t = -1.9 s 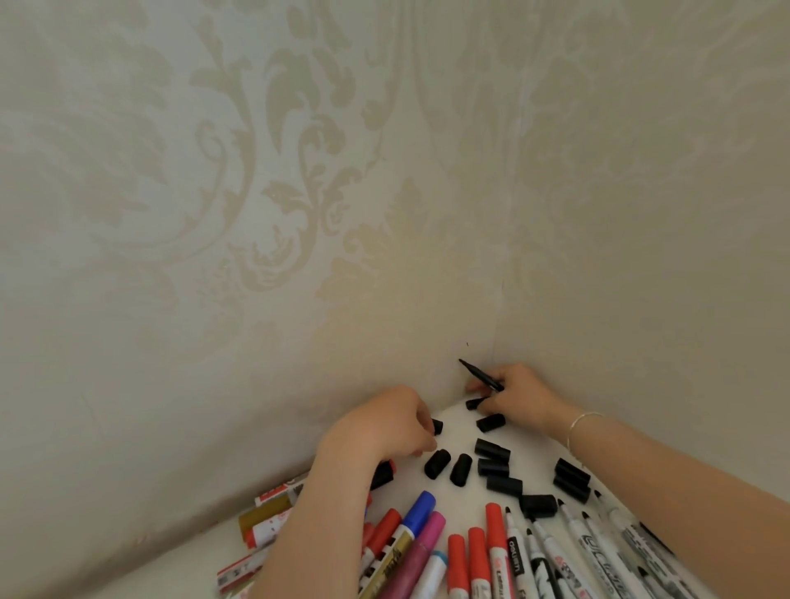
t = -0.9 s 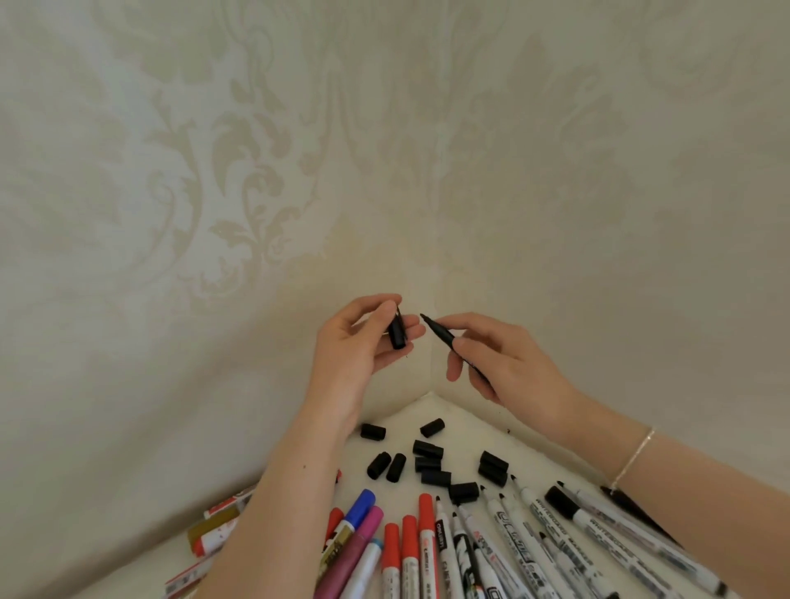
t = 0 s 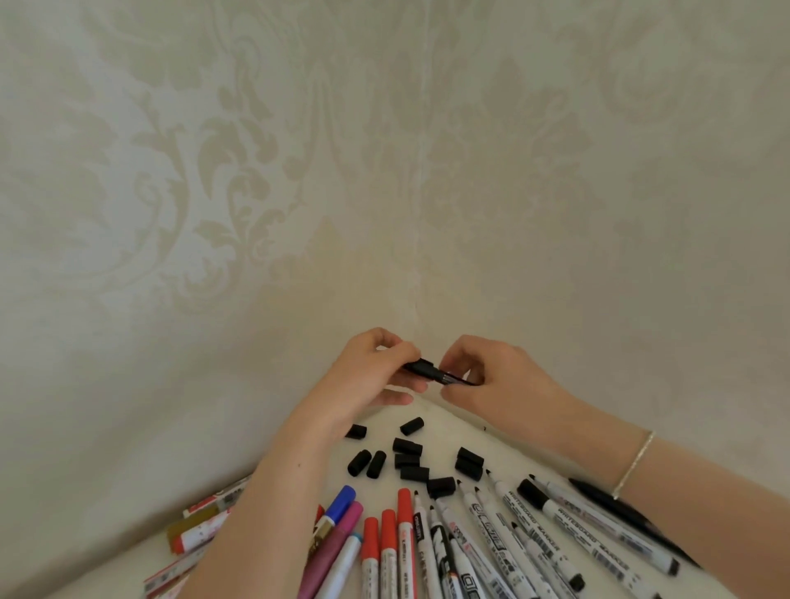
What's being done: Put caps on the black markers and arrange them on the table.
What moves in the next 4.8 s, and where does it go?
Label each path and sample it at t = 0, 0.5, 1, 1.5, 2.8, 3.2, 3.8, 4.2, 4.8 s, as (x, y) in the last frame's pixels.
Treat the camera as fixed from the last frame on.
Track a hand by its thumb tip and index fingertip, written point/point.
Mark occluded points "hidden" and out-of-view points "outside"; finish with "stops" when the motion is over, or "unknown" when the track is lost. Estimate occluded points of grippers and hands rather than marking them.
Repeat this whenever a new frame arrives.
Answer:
slim all-black marker: (464, 382) (481, 384) (510, 415) (573, 510) (585, 529) stops
slim black cap with clip: (421, 368) (440, 374) (461, 390) (542, 483) (530, 484) stops
thick all-black marker: (634, 520) (634, 520) (634, 520) hidden (585, 470) (558, 433) (551, 416) (545, 438) (522, 433)
black marker cap: (470, 458) (470, 458) (470, 458) (470, 458) (470, 458) (469, 470) (466, 395) (442, 423) hidden
left hand: (420, 348)/(418, 354) (455, 362)/(444, 372) (467, 363)/(459, 372) (476, 397)/(477, 401) (453, 454)/(479, 432) (472, 468)/(470, 461) (469, 402)/(469, 393) (455, 429)/(451, 421) (478, 465)/(477, 455)
right hand: (441, 382)/(437, 372) (442, 379)/(447, 382) (491, 408)/(488, 415) (582, 502)/(581, 506) (546, 448)/(549, 443) (524, 411)/(518, 413) (523, 388)/(514, 386) (516, 412)/(504, 406) (495, 436)/(488, 421)

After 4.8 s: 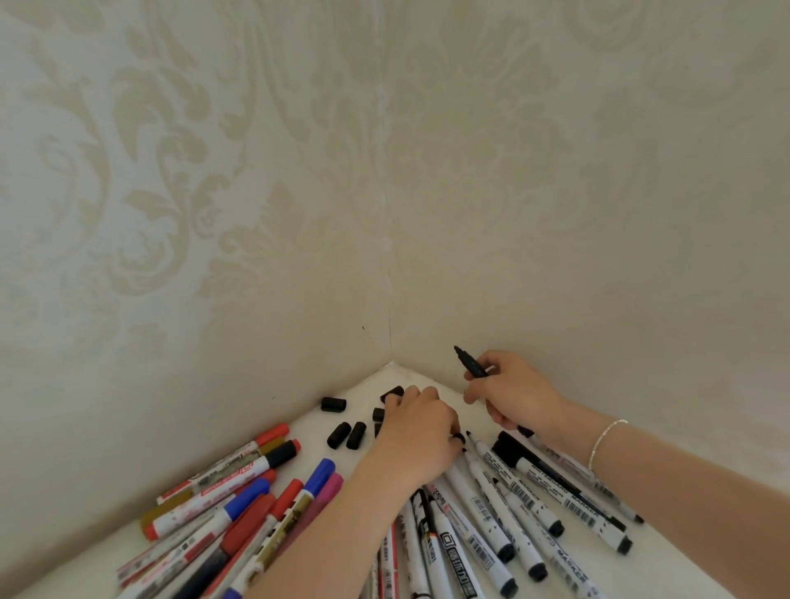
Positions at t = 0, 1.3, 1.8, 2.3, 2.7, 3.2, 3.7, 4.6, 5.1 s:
thick all-black marker: (495, 392) (502, 346) (487, 347) (467, 408) (442, 420) (454, 385) (454, 380) (434, 413) (417, 385)
black marker cap: (395, 441) (395, 441) (395, 441) (393, 438) (391, 436) (387, 415) (385, 388) (351, 364) (358, 367)
wide black marker cap: (419, 452) (419, 452) (419, 452) (419, 452) (412, 453) (416, 392) (419, 388) (419, 448) (418, 446)
black marker cap: (458, 440) (455, 350) (435, 350) (451, 435) stops
left hand: (457, 427)/(457, 417) (445, 367)/(446, 344) (432, 368)/(427, 356) (408, 440)/(413, 421) (391, 441)/(392, 427) (399, 423)/(410, 410) (390, 407)/(399, 388) (347, 382)/(360, 366) (363, 380)/(371, 364)
right hand: (472, 397)/(465, 383) (460, 356)/(451, 343) (442, 349)/(437, 349) (444, 420)/(444, 416) (420, 458)/(412, 439) (421, 394)/(409, 392) (418, 382)/(410, 385) (401, 431)/(404, 427) (391, 385)/(407, 403)

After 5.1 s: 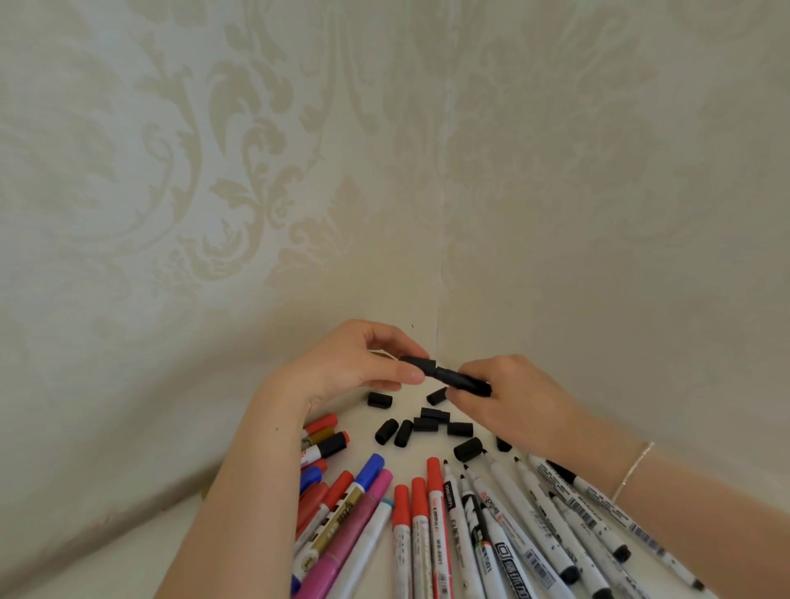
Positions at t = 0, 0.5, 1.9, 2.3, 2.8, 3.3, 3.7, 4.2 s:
thick all-black marker: (484, 389) (479, 389) (691, 489) (680, 486) (667, 483) stops
white marker with grey label: (654, 500) (654, 500) (654, 500) (646, 502) (580, 420) (555, 402) (556, 397) (556, 385)
black marker cap: (418, 366) (428, 371) (619, 445) (606, 448) stops
wide black marker cap: (468, 450) (468, 450) (468, 450) (473, 453) (486, 417) (473, 370) (474, 375) (479, 378)
left hand: (422, 379)/(431, 363) (441, 385)/(452, 367) (521, 439)/(533, 433) (485, 423)/(496, 417) (491, 428)/(499, 417) (489, 386)/(492, 368) (490, 391)/(498, 376) (498, 398)/(501, 383)
right hand: (448, 386)/(464, 406) (445, 379)/(463, 396) (640, 457)/(628, 434) (619, 462)/(628, 474) (543, 403)/(551, 400) (536, 404)/(528, 393) (530, 403)/(517, 390) (514, 391)/(506, 380)

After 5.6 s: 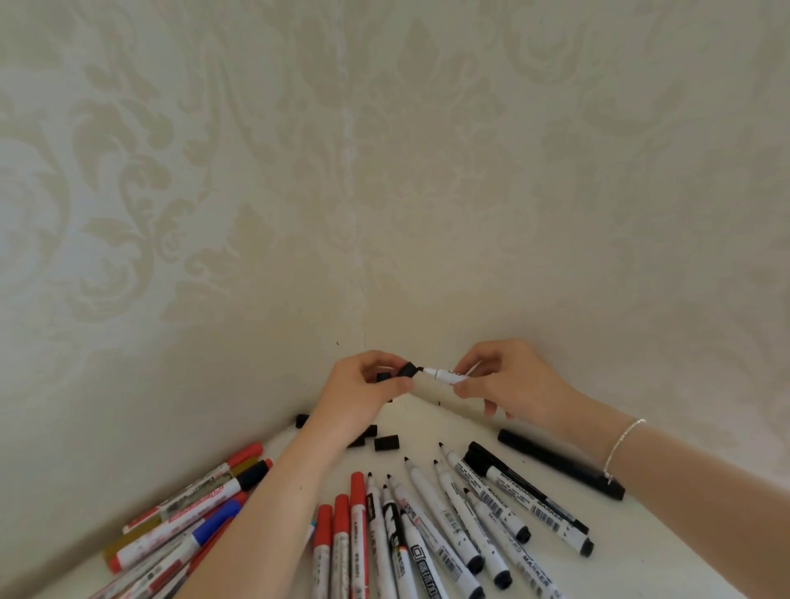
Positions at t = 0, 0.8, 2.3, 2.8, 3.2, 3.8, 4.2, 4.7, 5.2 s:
white marker with grey label: (475, 384) (462, 379) hidden hidden hidden (552, 488) stops
white marker with barcode label: (485, 493) (485, 493) (440, 416) (425, 402) (419, 387) (461, 417) (505, 480) (512, 496) (512, 496)
white marker with black print: (518, 555) (518, 555) (518, 555) (518, 555) (518, 555) (518, 555) (518, 555) (525, 559) (474, 423)
wide black marker cap: (384, 377) hidden (370, 375) (374, 387) (361, 375) (406, 410) (448, 456) stops
left hand: (412, 379)/(411, 366) (411, 371)/(422, 369) (381, 389)/(388, 366) (380, 400)/(395, 381) (378, 351)/(386, 374) (389, 368)/(392, 379) (390, 434)/(398, 420) (389, 436)/(398, 420) (391, 434)/(397, 428)
right hand: (455, 389)/(457, 380) (431, 382)/(430, 377) (416, 379)/(420, 387) (397, 398)/(392, 393) (392, 389)/(379, 383) (430, 411)/(444, 421) (465, 462)/(479, 463) (497, 525)/(507, 511) (436, 396)/(449, 406)

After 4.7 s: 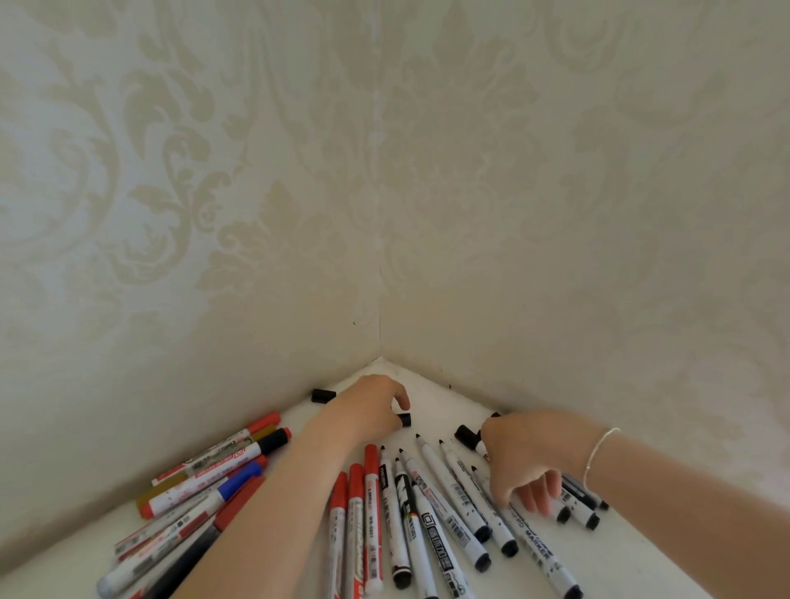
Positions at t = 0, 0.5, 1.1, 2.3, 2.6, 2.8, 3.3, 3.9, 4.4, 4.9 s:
white marker with black print: (528, 534) (486, 404) (469, 390) (463, 370) (468, 375) (477, 379) (482, 406) (484, 439) (469, 433) (477, 441)
black marker cap: (404, 420) (406, 409) (405, 364) (411, 355) hidden hidden hidden (432, 423) stops
left hand: (403, 412)/(411, 399) (404, 410)/(410, 405) (408, 373)/(413, 357) (411, 357)/(419, 350) (416, 361)/(426, 354) (425, 364)/(433, 357) (441, 354)/(424, 392) (438, 387)/(426, 427) (424, 377)/(412, 416) (434, 384)/(422, 424)
right hand: (505, 499)/(515, 487) (452, 375)/(464, 386) (450, 379)/(448, 379) (429, 365)/(428, 366) (424, 365)/(431, 374) (432, 373)/(442, 387) (434, 389)/(442, 398) (442, 430)/(441, 423) (424, 414)/(420, 435) (429, 423)/(436, 450)

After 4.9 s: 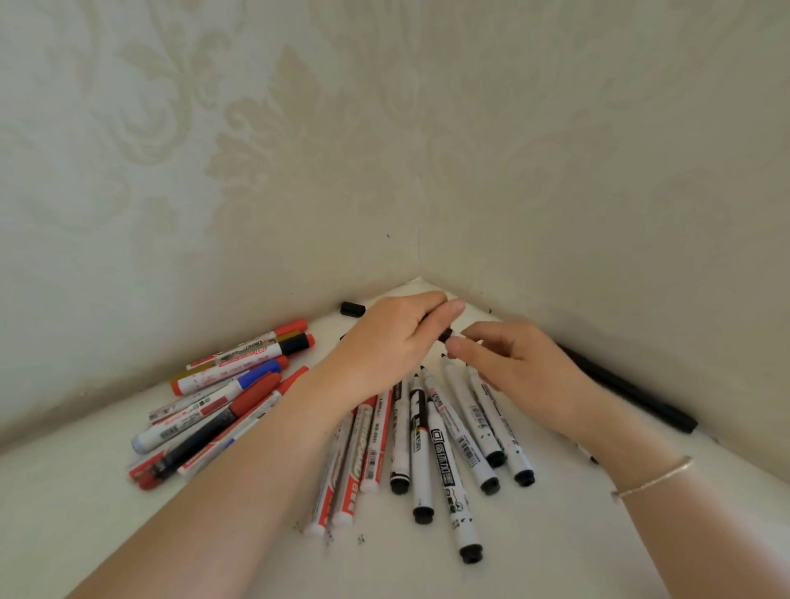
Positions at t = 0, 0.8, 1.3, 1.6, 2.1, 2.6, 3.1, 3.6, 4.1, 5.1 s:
white marker with black print: (494, 357) (510, 386) (514, 392) stops
white marker with black and yellow label: (420, 447) (420, 447) (420, 447) (429, 431) (430, 398) (469, 351) (476, 330) (465, 332) (468, 325) (501, 340)
black marker cap: (444, 333) (471, 350) stops
black marker cap: (404, 324) (404, 324) (404, 324) (404, 324) (409, 324) (412, 278) (406, 269) (397, 290) (403, 290) (460, 302)
left hand: (458, 297)/(440, 340) (404, 351)/(406, 356) (353, 307)/(366, 299) (372, 324)/(391, 306) (404, 322)/(414, 321) (400, 266)/(414, 262) (416, 270)/(410, 252) (414, 301)/(427, 289) (414, 266)/(429, 286) (431, 297)/(423, 267)
right hand: (446, 337)/(452, 367) (487, 362)/(497, 345) (400, 382)/(416, 383) (405, 364)/(411, 361) (414, 342)/(439, 352) (437, 306)/(452, 313) (455, 314)/(456, 295) (441, 321)/(424, 306) (435, 312)/(427, 296) (479, 319)/(469, 295)

